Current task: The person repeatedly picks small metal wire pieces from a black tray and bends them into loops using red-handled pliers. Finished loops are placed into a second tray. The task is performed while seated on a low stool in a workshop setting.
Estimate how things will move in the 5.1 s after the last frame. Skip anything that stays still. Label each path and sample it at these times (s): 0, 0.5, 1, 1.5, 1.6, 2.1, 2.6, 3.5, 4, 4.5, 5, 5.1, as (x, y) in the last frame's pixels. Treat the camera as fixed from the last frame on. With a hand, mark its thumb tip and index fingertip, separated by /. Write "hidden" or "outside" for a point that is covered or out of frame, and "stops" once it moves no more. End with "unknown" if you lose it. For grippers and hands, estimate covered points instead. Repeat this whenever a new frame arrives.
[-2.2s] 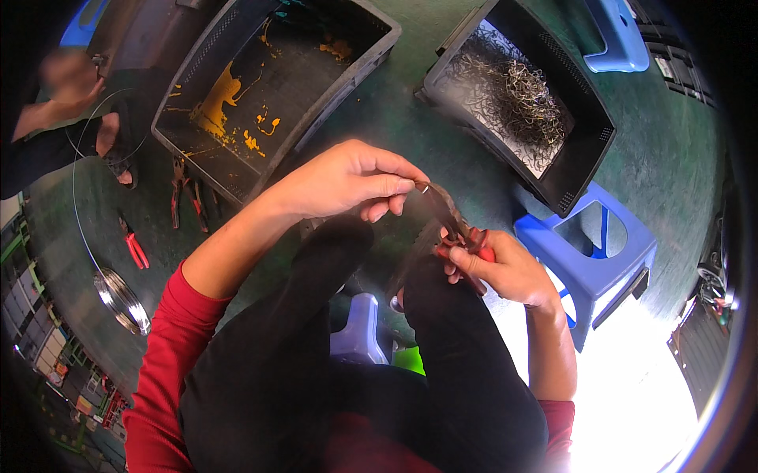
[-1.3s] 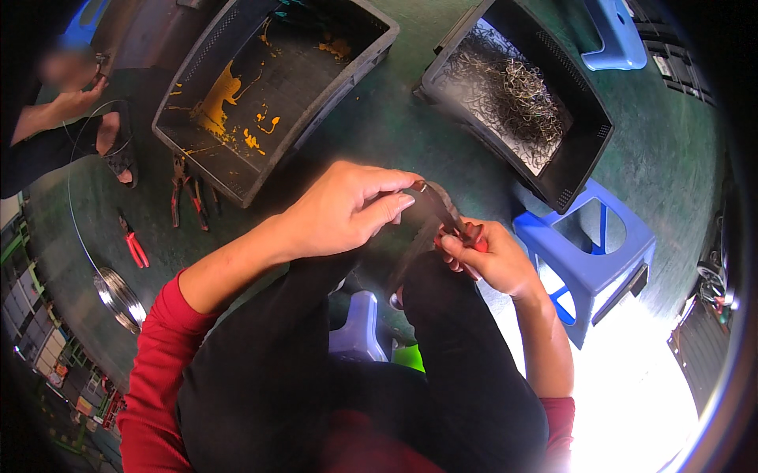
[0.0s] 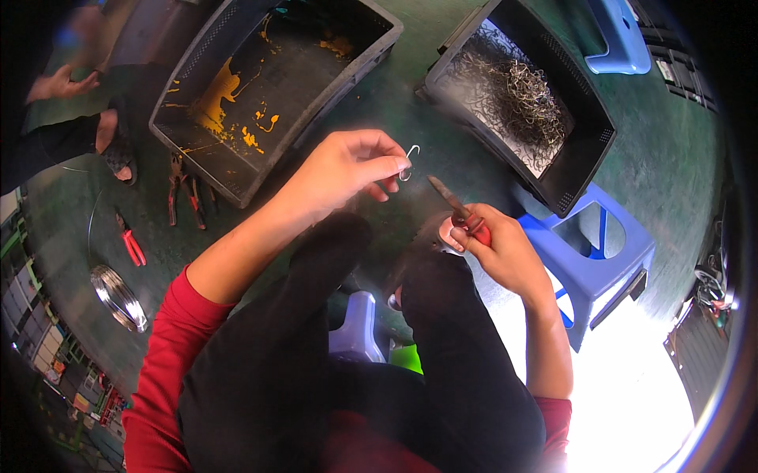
red-handled pliers: (463, 213) (457, 211) (455, 214) (451, 221) (451, 222) (450, 222) (452, 221) (456, 216) (448, 229) (448, 230) (450, 225) (451, 224)
small metal wire piece: (409, 160) (409, 159) (401, 173) (402, 173) (402, 173) (406, 163) (399, 161) (395, 163) (404, 181) (403, 184) (401, 167) (400, 167)
left hand: (406, 161)/(406, 166) (405, 158)/(407, 162) (414, 153)/(432, 154) (416, 153)/(437, 172) (417, 155)/(437, 174) (403, 135)/(422, 153) (403, 149)/(409, 149) (392, 155)/(398, 158) (389, 179)/(401, 169) (385, 178)/(400, 171) (391, 154)/(407, 137) (395, 153)/(412, 145)
right hand: (454, 233)/(462, 223) (458, 230)/(467, 204) (459, 234)/(471, 212) (438, 235)/(451, 242) (435, 236)/(448, 245) (440, 237)/(453, 241) (444, 239)/(455, 230) (442, 236)/(450, 221) (433, 253)/(431, 246) (434, 255)/(437, 249) (444, 244)/(459, 233) (448, 241)/(463, 227)

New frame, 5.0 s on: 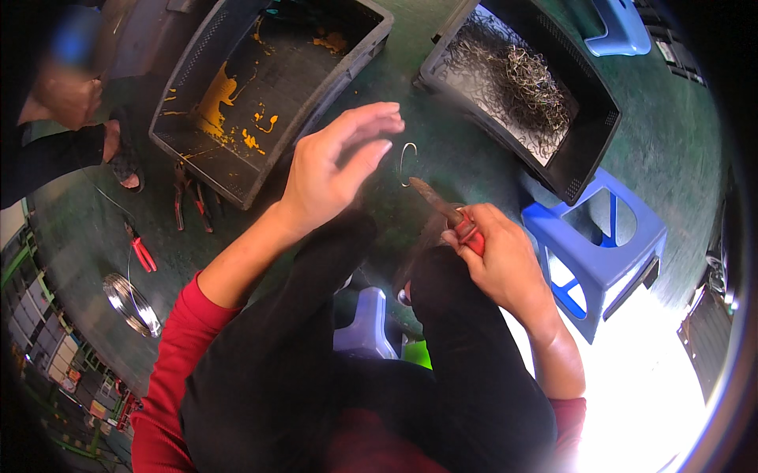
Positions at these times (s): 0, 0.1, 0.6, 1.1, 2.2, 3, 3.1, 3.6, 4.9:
red-handled pliers: (455, 216) (455, 216) (456, 215) (456, 217) (455, 211) (460, 214) (460, 214) (447, 231) (464, 208)
left hand: (388, 148)/(403, 129) (391, 146)/(409, 137) (403, 148)/(433, 150) (408, 147)/(440, 152) (400, 146)/(407, 142) (396, 145)/(405, 148) (393, 144)/(403, 146) (378, 164)/(391, 163) (399, 156)/(378, 203)
right hand: (449, 237)/(464, 224) (453, 233)/(468, 218) (448, 230)/(461, 221) (441, 231)/(455, 231) (455, 228)/(469, 216) (450, 233)/(462, 216) (448, 237)/(460, 222) (439, 250)/(430, 255) (472, 229)/(480, 205)

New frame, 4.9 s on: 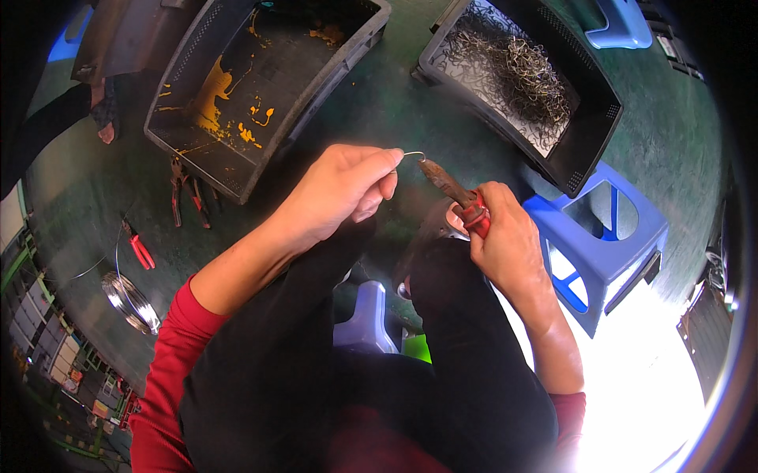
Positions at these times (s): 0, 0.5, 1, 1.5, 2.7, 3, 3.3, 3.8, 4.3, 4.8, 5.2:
red-handled pliers: (464, 200) (459, 210) (442, 226) (462, 202) (475, 195) (478, 199) (477, 202) (471, 204) (460, 206) (420, 219) (439, 212)
small metal wire piece: (411, 154) (415, 145) (401, 120) (406, 135) (367, 127) (367, 127) (370, 124) (387, 129) hidden hidden hidden
left hand: (398, 148)/(376, 195) (386, 120)/(392, 163) (400, 128)/(410, 132) (397, 144)/(414, 148) (347, 128)/(348, 123) (357, 127)/(356, 121) (366, 128)/(359, 124) (384, 129)/(388, 121) (462, 66)/(464, 36) (348, 201)/(356, 196) (306, 170)/(311, 194)
right hand: (472, 222)/(481, 197) (440, 224)/(439, 239) (431, 249)/(427, 260) (446, 226)/(451, 215) (465, 213)/(474, 206) (467, 216)/(476, 207) (465, 221)/(474, 211) (461, 219)/(467, 209) (453, 223)/(463, 212) (412, 234)/(423, 232) (427, 208)/(425, 222)

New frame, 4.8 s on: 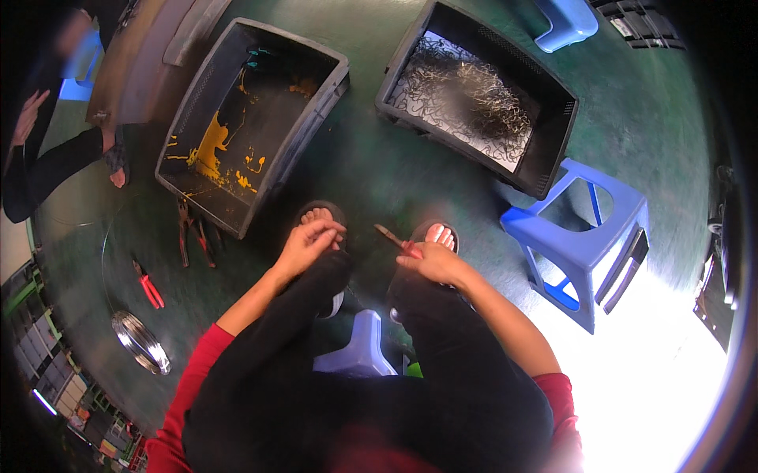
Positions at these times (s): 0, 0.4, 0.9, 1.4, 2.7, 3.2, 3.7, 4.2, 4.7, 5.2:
red-handled pliers: (404, 246) (420, 237) (424, 237) (432, 233) (433, 168) (396, 230) (438, 212) (432, 215) stops
small metal wire piece: hidden hidden hidden hidden (384, 188) (382, 216) (384, 166) (385, 169) (388, 182) (390, 178)
left hand: (335, 234)/(342, 230) (296, 209)/(302, 230) (327, 228)/(337, 236) (286, 109)/(286, 102) (375, 168)/(381, 165) (387, 199)/(384, 215) (369, 180)/(367, 174) (369, 178)/(371, 173) (371, 184)/(377, 178) (367, 183)/(379, 174)
right hand: (397, 260)/(409, 259) (408, 234)/(410, 248) (412, 231)/(412, 244) (421, 233)/(418, 246) (402, 201)/(409, 187) (416, 220)/(404, 195) (427, 233)/(428, 220) (423, 238)/(429, 226) (423, 241)/(430, 234) (424, 243)/(426, 236)

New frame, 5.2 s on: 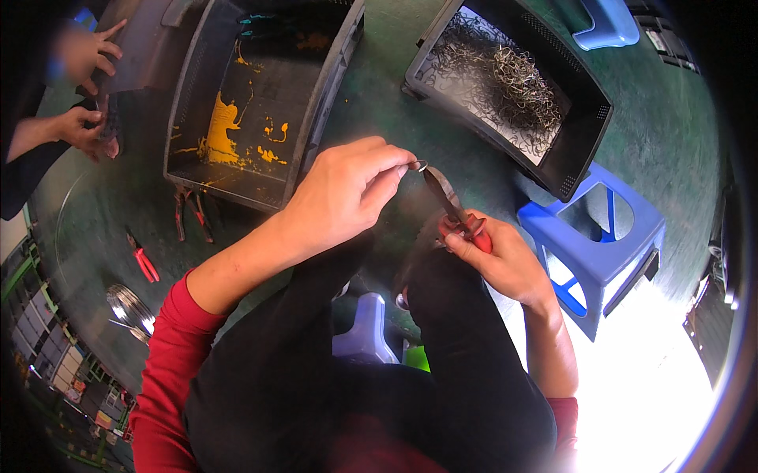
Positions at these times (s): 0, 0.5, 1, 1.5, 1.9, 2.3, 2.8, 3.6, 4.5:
red-handled pliers: (457, 215) (457, 215) (462, 212) (462, 210) (462, 207) (482, 181) (486, 171) (470, 208) (470, 212)
small metal wire piece: (418, 166) (419, 168) (420, 169) (422, 169) (423, 165) (422, 163) (430, 170) (421, 148) (422, 156)
left hand: (393, 170)/(408, 161) (395, 171)/(408, 162) (405, 180)/(415, 173) (409, 182)/(418, 174) (412, 179)/(419, 174) (419, 168)/(425, 169) (418, 161)/(426, 172) (400, 160)/(397, 167) (404, 160)/(391, 180)
right hand: (448, 240)/(448, 231) (449, 241)/(447, 231) (446, 229)/(456, 225) (446, 225)/(459, 217) (449, 215)/(461, 206) (449, 204)/(449, 196) (448, 191)/(462, 166) (454, 233)/(456, 227) (457, 234)/(463, 227)

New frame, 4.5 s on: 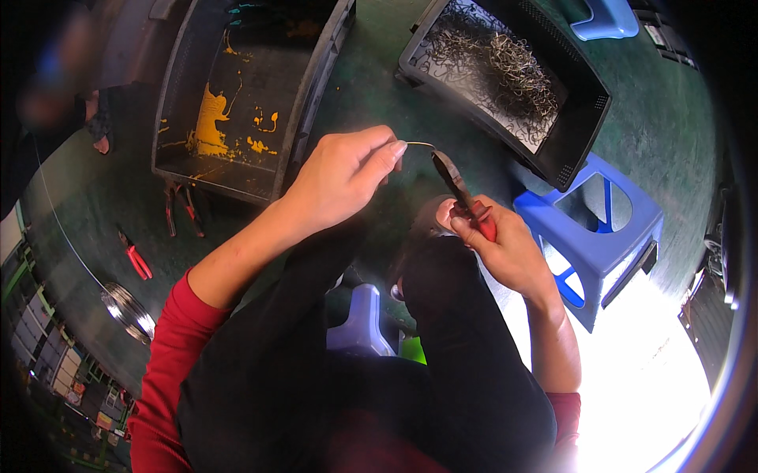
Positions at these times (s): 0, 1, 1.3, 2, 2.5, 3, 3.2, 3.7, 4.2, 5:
red-handled pliers: (467, 201) (470, 197) (468, 198) (470, 191) (464, 207) (455, 213) (455, 214) (462, 211) (462, 207) (469, 194)
small metal wire piece: (417, 143) (409, 151) (406, 151) (413, 151) (411, 157) (414, 168) (415, 169) (421, 170) (421, 168) (401, 150)
left hand: (398, 147)/(384, 169) (390, 124)/(381, 162) (393, 133)/(386, 146) (401, 146)/(383, 195) (395, 158)/(408, 154) (400, 166)/(412, 166) (400, 166)/(413, 168) (405, 171)/(423, 169) (409, 177)/(424, 176) (398, 144)/(412, 147)
right hand: (454, 224)/(459, 216) (472, 219)/(479, 205) (471, 218)/(479, 206) (488, 210)/(489, 182) (456, 229)/(463, 220) (446, 239)/(442, 222) (448, 239)/(446, 234) (447, 226)/(458, 237) (447, 218)/(456, 227) (447, 214)/(442, 205)

